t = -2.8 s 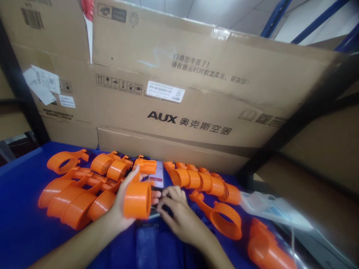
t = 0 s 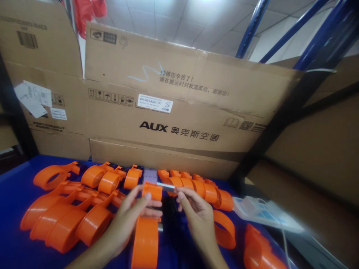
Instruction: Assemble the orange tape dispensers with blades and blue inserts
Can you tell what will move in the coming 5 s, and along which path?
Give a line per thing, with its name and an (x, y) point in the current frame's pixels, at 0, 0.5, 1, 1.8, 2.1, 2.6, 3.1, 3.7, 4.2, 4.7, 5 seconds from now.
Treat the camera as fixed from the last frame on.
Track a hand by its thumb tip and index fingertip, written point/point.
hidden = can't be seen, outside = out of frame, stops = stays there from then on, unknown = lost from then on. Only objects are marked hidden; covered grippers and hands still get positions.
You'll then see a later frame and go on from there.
orange tape dispenser: (147, 233) (147, 236) (132, 219) (135, 222) (149, 230) (151, 242) (142, 238) (142, 239) (143, 242) stops
silver metal blade: (166, 186) (158, 186) (142, 174) (146, 177) (153, 183) (156, 191) (150, 185) (150, 185) (151, 187) stops
black plastic clip: hidden hidden hidden (159, 202) (169, 189) (159, 197) (148, 190) (149, 191) (151, 193) stops
left hand: (152, 193)/(151, 188) (153, 196)/(156, 192) (138, 181)/(139, 191) (140, 184)/(142, 193) (152, 195)/(150, 188) (160, 208)/(155, 192) (152, 196)/(148, 196) (153, 197)/(149, 197) (154, 197)/(151, 194) (155, 200)/(153, 194) (155, 200)/(153, 194)
right hand: (178, 193)/(176, 189) (168, 203)/(163, 192) (165, 209)/(159, 197) (165, 202)/(165, 199) (175, 197)/(175, 188) (167, 205)/(163, 194) (173, 228)/(170, 226) (170, 216)/(166, 219) (169, 200)/(166, 201) (168, 202)/(172, 199) (168, 209)/(162, 196)

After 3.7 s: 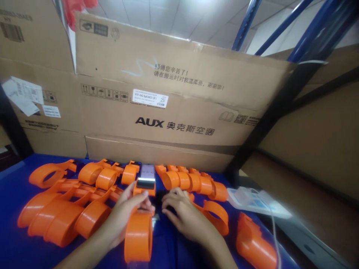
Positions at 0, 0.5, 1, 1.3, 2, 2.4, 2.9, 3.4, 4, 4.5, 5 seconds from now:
orange tape dispenser: (139, 230) (141, 233) (142, 233) (143, 233) (143, 233) (142, 232) (136, 239) (145, 239) (138, 228) (136, 229) (138, 238)
black plastic clip: (146, 185) (148, 187) (150, 190) (147, 189) (146, 189) (146, 188) (155, 199) (152, 199) hidden hidden hidden
small blue insert: hidden hidden (167, 196) (160, 195) (156, 197) (154, 195) (163, 210) (150, 196) (139, 184) (135, 182) (142, 192)
left hand: (149, 191)/(146, 191) (151, 190)/(148, 187) (152, 194)/(150, 188) (152, 193)/(150, 188) (151, 193)/(150, 192) (151, 194)/(149, 193) (156, 205)/(160, 194) (159, 203)/(162, 192) (142, 182)/(154, 190) (139, 180)/(151, 187) (148, 188)/(157, 188)
right hand: (167, 208)/(163, 211) (165, 192)/(163, 194) (164, 194)/(168, 192) (164, 201)/(159, 189) (162, 201)/(160, 200) (162, 204)/(156, 200) (168, 197)/(160, 184) (161, 196)/(165, 196) (170, 191)/(170, 199) (170, 232)/(162, 232) (174, 190)/(174, 191)

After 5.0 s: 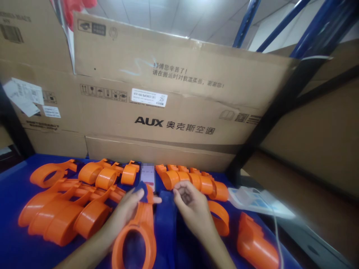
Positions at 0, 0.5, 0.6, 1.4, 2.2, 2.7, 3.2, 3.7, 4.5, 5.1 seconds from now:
orange tape dispenser: (136, 238) (138, 236) (140, 233) (140, 228) (155, 208) (157, 208) (154, 197) (157, 185) (166, 194) (136, 214)
black plastic clip: hidden hidden hidden hidden hidden hidden hidden hidden (164, 163) (144, 170)
small blue insert: (141, 191) (138, 192) (137, 191) (133, 185) hidden hidden hidden hidden hidden hidden
blue plastic side cover: (167, 220) (161, 217) (159, 213) (162, 200) (155, 192) (157, 192) (162, 199) (160, 200) (170, 181) (152, 193)
left hand: (147, 188)/(156, 188) (141, 187)/(152, 183) (141, 187)/(154, 185) (136, 181)/(159, 185) (143, 189)/(141, 175) (143, 190)/(139, 175) (143, 199)/(141, 172) (147, 193)/(141, 179) (159, 235)/(159, 193) (129, 214)/(142, 198)
right hand: (173, 190)/(174, 191) (165, 193)/(159, 182) (163, 197)/(157, 184) (163, 200)/(158, 181) (163, 197)/(159, 184) (162, 197)/(159, 183) (161, 209)/(165, 183) (161, 204)/(162, 185) (181, 196)/(176, 176) (172, 196)/(159, 188)

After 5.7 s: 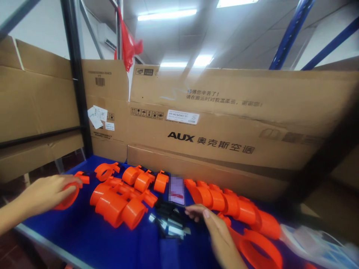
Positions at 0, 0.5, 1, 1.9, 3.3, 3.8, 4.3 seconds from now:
orange tape dispenser: (115, 210) (80, 205) stops
orange tape dispenser: (100, 193) (99, 193) (106, 178) (195, 221) (166, 212) (167, 213) (174, 229)
silver metal blade: hidden hidden hidden hidden hidden (181, 214) (198, 207)
right hand: (202, 209)/(188, 210) (210, 209)/(190, 211) (210, 211)/(189, 212) (208, 196)/(204, 197) (184, 227)/(181, 223) (188, 217)/(184, 216) (193, 209)/(191, 200)

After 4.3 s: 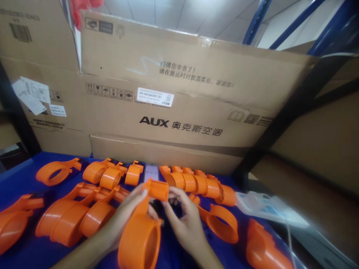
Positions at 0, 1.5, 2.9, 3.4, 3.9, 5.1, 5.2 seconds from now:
orange tape dispenser: (141, 235) (147, 233) (150, 231) (150, 233) (146, 231) (149, 234) (151, 236)
silver metal blade: (171, 196) (173, 193) (165, 183) (158, 184) (152, 178) (158, 185) (160, 187)
black plastic clip: hidden hidden hidden hidden hidden (175, 193) (167, 195)
left hand: (148, 188)/(156, 192) (152, 194)/(152, 187) (151, 193)/(150, 185) (154, 196)/(153, 188) (148, 189)/(147, 184) (154, 196)/(153, 188) (157, 199)/(155, 190)
right hand: (165, 199)/(164, 189) (177, 195)/(176, 190) (176, 196)/(171, 184) (169, 199)/(162, 187) (170, 199)/(163, 187) (180, 202)/(176, 184) (177, 204)/(171, 194)

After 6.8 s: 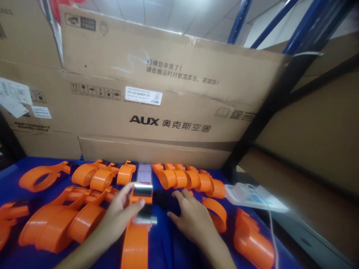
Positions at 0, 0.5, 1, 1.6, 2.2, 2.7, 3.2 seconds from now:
small blue insert: hidden hidden (168, 191) (160, 196) (157, 202) (153, 201) (151, 199)
right hand: (173, 210)/(173, 196) (179, 208)/(173, 200) (165, 193)/(164, 185) (164, 195)/(161, 194) (158, 202)/(161, 199) (156, 205)/(158, 205) (158, 204)/(154, 204)

